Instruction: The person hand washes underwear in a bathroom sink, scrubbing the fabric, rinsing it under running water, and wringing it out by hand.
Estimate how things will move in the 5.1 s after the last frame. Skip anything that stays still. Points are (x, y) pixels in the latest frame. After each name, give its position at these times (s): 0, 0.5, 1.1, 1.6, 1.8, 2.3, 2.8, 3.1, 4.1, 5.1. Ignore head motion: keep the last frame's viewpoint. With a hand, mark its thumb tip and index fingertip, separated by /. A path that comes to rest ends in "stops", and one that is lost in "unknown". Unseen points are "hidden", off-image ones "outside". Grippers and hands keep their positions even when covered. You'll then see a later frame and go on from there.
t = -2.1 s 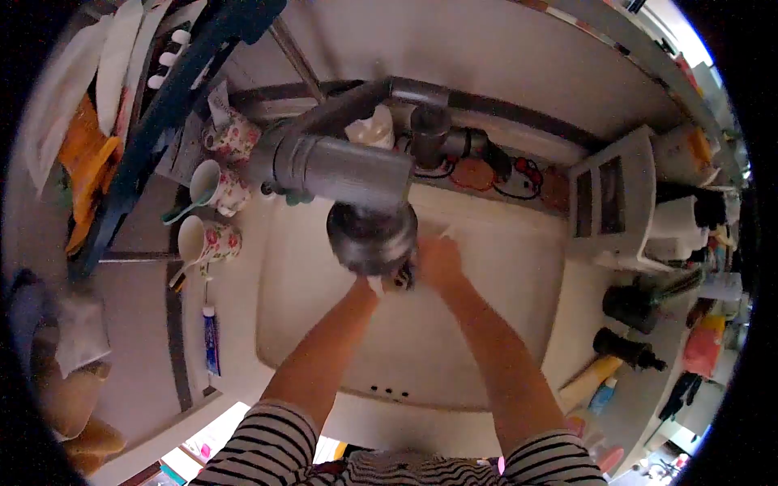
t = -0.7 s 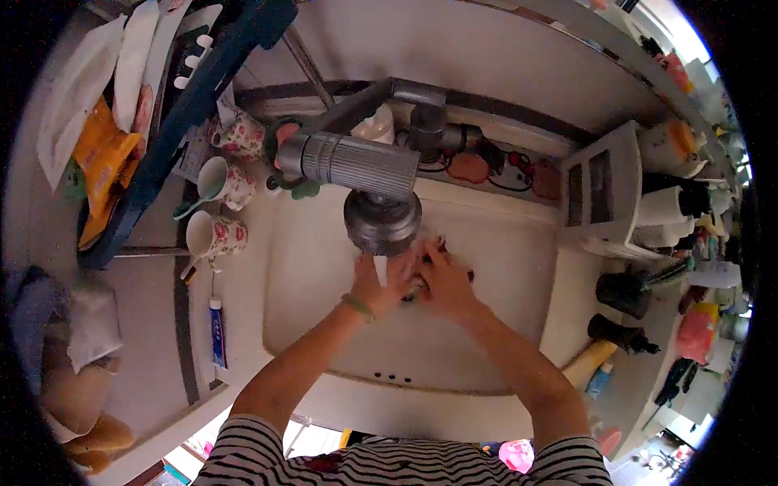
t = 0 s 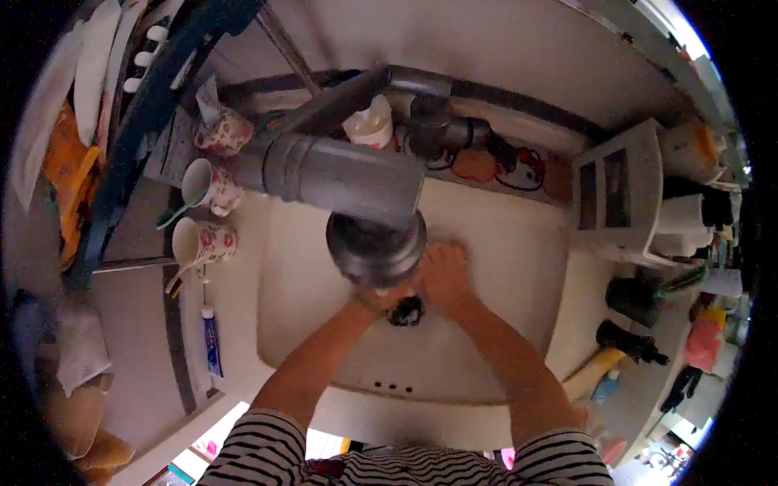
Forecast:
bundle of wet beige and maroon patterned underwear: (411, 298) (428, 265) (422, 264) (410, 265) (415, 264) (412, 307) (421, 284) (414, 256) (413, 275) (419, 292)
left hand: (399, 254)/(396, 235) (395, 257)/(397, 235) (393, 259)/(398, 242) (359, 258)/(358, 238) (365, 217)/(361, 202) (386, 291)/(389, 278) (399, 280)/(399, 255) (393, 237)/(390, 223) (389, 257)/(388, 242) (398, 280)/(396, 252)
right hand: (407, 253)/(410, 235) (415, 271)/(414, 249) (410, 271)/(408, 246) (446, 270)/(449, 244) (436, 225)/(440, 210) (412, 312)/(404, 294) (425, 274)/(422, 250) (417, 238)/(416, 222) (411, 272)/(401, 247) (413, 288)/(408, 270)

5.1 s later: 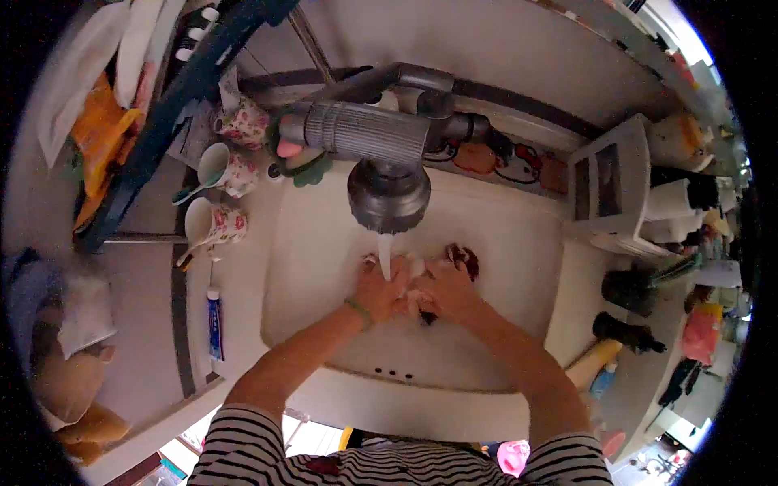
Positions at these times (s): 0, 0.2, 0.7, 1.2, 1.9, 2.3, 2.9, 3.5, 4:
bundle of wet beige and maroon patterned underwear: (419, 279) (422, 267) (421, 283) (421, 273) (410, 279) (418, 264) (417, 259) (420, 265) (423, 272)
left hand: (400, 268)/(398, 240) (403, 240)/(400, 228) (365, 250)/(364, 236) (371, 228)/(372, 222) (391, 249)/(384, 225) (393, 243)/(388, 223) (412, 244)/(400, 230) (397, 253)/(392, 234) (396, 245)/(395, 221)
right hand: (414, 276)/(409, 259) (407, 237)/(410, 223) (480, 184)/(477, 168) (469, 197)/(471, 184) (406, 252)/(399, 227) (407, 233)/(412, 220) (411, 251)/(407, 232) (403, 246)/(407, 226) (409, 252)/(408, 231)

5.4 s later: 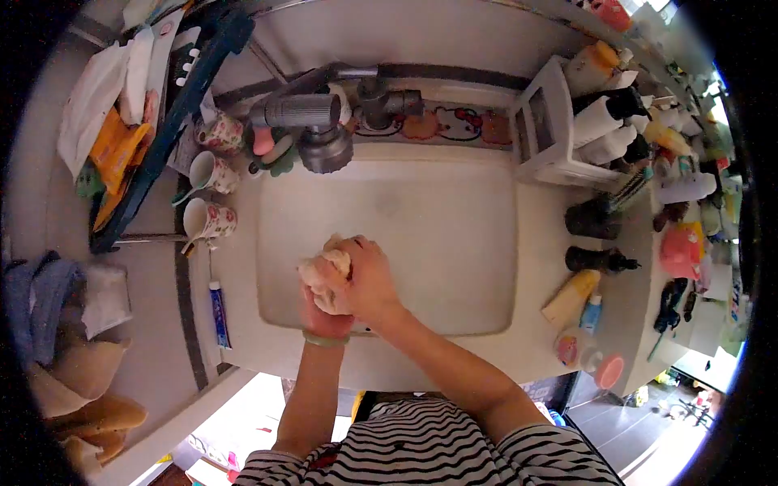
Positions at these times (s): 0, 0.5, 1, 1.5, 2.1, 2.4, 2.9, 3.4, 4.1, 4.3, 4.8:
bundle of wet beige and maroon patterned underwear: (331, 273) (350, 262) (380, 270) (388, 249) (400, 243) (404, 251) (424, 259) (415, 274) (418, 257) (421, 261) (335, 269)
left hand: (283, 250)/(321, 225) (306, 236)/(335, 216) (343, 235)/(358, 239) (392, 231)/(400, 230) (338, 218)/(368, 204) (331, 233)/(358, 214) (382, 242)/(403, 225) (356, 238)/(405, 225) (423, 247)/(424, 244) (430, 254)/(427, 255) (296, 248)/(322, 230)
right hand: (311, 254)/(321, 224) (321, 281)/(306, 250) (372, 283)/(352, 274) (342, 250)/(346, 237) (367, 257)/(368, 213) (387, 236)/(386, 207) (399, 243)/(399, 196) (422, 303)/(408, 297) (376, 254)/(379, 245) (374, 257)/(376, 243) (384, 185)/(382, 173)

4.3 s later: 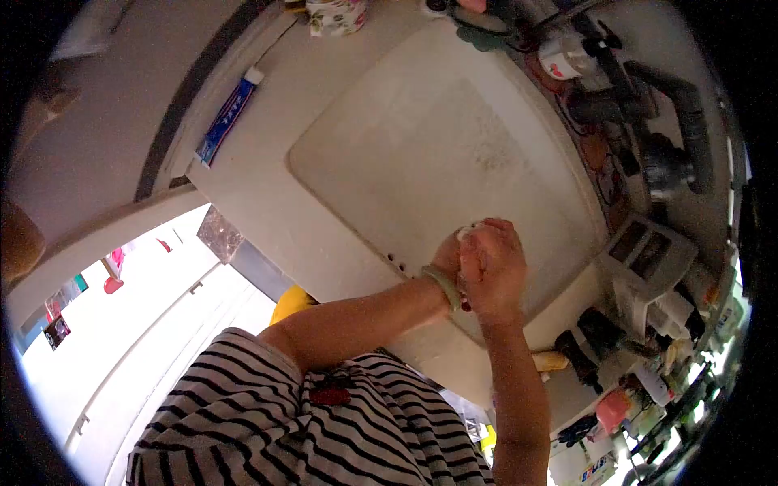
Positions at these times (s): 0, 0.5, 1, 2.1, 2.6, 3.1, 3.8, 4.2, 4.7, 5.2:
bundle of wet beige and maroon patterned underwear: (472, 253) (409, 198) (301, 189) (285, 228) (271, 223) (258, 203) (283, 218) (281, 206) (295, 223) (277, 203)
left hand: (470, 243)/(465, 240) (389, 139)/(429, 148) (272, 155)/(306, 111) (304, 206)/(320, 179) (310, 188)/(320, 161) (293, 171)/(303, 146) (277, 181)/(303, 153) (260, 158)/(305, 145) (329, 212)/(338, 174) (283, 159)/(315, 140)
right hand: (456, 223)/(468, 213) (477, 146)/(483, 134) (466, 152)/(474, 145) (442, 253)/(441, 246) (428, 256)/(430, 253) (432, 267)/(432, 262) (434, 264)/(434, 259) (432, 262)/(435, 259) (432, 260)/(435, 255) (428, 258)/(429, 254)

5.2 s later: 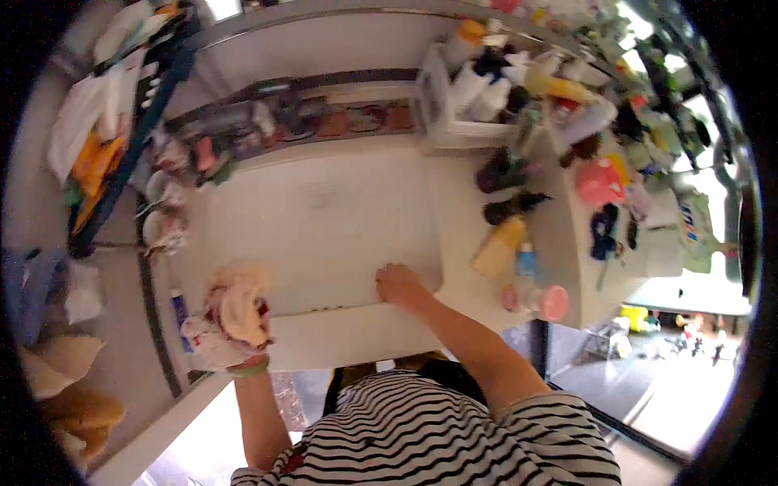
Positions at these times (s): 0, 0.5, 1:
bundle of wet beige and maroon patterned underwear: (230, 318) (220, 312) (245, 311)

